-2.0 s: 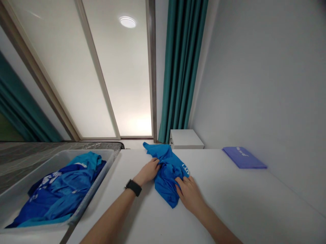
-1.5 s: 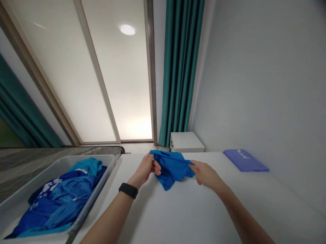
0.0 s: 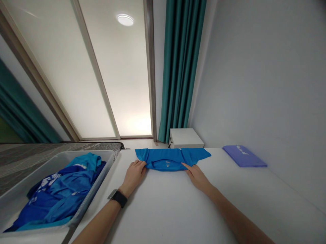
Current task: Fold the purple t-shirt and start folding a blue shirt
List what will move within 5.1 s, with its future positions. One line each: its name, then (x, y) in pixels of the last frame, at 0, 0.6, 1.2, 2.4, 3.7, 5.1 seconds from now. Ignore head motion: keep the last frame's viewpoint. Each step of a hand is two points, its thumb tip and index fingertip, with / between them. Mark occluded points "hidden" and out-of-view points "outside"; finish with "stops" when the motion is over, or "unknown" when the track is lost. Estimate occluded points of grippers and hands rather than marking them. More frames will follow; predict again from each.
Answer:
blue t-shirt with chest logos: (169, 157) (167, 164) (167, 170) (168, 173) (167, 186) (167, 177)
left hand: (144, 168)/(146, 168) (139, 187)/(142, 189) (144, 183)/(148, 175) (155, 185)/(159, 172) (153, 197)/(153, 180) (145, 157)/(140, 150)
right hand: (186, 170)/(182, 165) (196, 186)/(188, 181) (199, 195)/(186, 185) (191, 184)/(180, 176) (182, 202)/(177, 185) (186, 158)/(189, 152)

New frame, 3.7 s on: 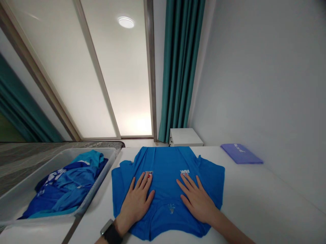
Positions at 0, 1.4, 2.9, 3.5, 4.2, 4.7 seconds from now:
blue t-shirt with chest logos: (167, 180) (167, 174) (170, 179) (171, 182) stops
left hand: (153, 191)/(153, 175) (146, 154)/(141, 148) (150, 162)/(147, 154) (148, 161)/(145, 153) (143, 152)/(139, 147) (132, 151)/(132, 152)
right hand: (180, 195)/(176, 180) (185, 155)/(188, 149) unknown

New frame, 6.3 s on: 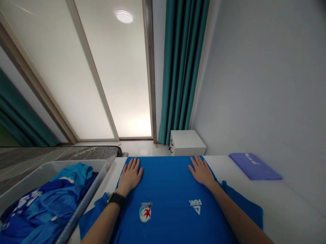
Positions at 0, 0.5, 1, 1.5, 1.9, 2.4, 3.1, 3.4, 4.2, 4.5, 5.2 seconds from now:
blue t-shirt with chest logos: (170, 200) (170, 209) (172, 212) (171, 205) (172, 207) stops
left hand: (141, 169)/(139, 160) (140, 177)/(137, 166) (139, 174)/(136, 164) (135, 157)/(134, 158) (131, 158)/(133, 156) (140, 176)/(142, 175) (134, 151)/(133, 152) (137, 155)/(136, 151) (156, 172)/(156, 162) (144, 166)/(141, 158) (152, 178)/(152, 167)
right hand: (189, 166)/(192, 158) (191, 173)/(194, 164) (193, 174)/(195, 165) (189, 168)/(189, 161) stops

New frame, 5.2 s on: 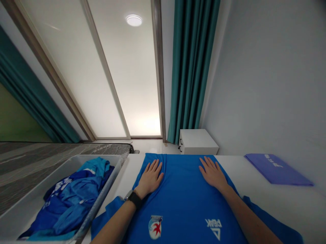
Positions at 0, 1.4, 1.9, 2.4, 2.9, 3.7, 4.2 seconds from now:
left hand: (162, 174)/(162, 163) (153, 160)/(147, 153) (150, 166)/(147, 158) (137, 162)/(136, 163) (135, 164)/(136, 162) (135, 170)/(136, 165) (131, 179)/(131, 175)
right hand: (200, 167)/(201, 159) (206, 161)/(206, 155) (206, 163)/(206, 156) (207, 162)/(206, 156) (207, 162)/(207, 156) (142, 164)/(142, 158) (141, 164)/(142, 157)

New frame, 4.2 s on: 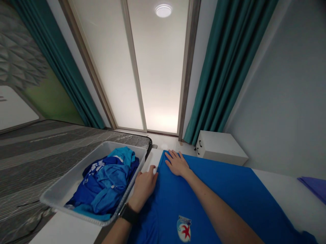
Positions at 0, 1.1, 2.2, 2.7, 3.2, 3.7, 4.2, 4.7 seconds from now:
blue t-shirt with chest logos: (215, 210) (214, 208) (212, 211) (207, 210) (203, 201) (206, 204) (210, 209) (206, 203)
left hand: (156, 174)/(154, 169) (158, 179)/(160, 169) (175, 165)/(173, 155) (175, 165)/(171, 155) (175, 158)/(172, 150) (177, 162)/(174, 153) (186, 195)/(184, 177) (184, 182)/(184, 168)
right hand: (165, 160)/(165, 153) (159, 161)/(160, 153) (180, 163)/(182, 155) (231, 184)/(232, 172) unknown

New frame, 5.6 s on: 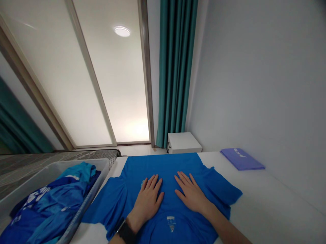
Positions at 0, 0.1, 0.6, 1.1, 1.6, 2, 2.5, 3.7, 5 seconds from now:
left hand: (162, 192)/(163, 180) (164, 194)/(165, 181) (171, 200)/(169, 182) (170, 200)/(169, 184) (176, 213)/(176, 192) outside/(172, 214) (160, 231)/(168, 212) (214, 189)/(215, 184) (210, 184)/(211, 178)
right hand: (175, 190)/(174, 176) (175, 190)/(174, 176) (176, 190)/(175, 177) (175, 211)/(174, 192) (186, 226)/(180, 205) (186, 226)/(180, 204) (192, 228)/(185, 210) (230, 202)/(223, 192) (238, 192)/(232, 183)

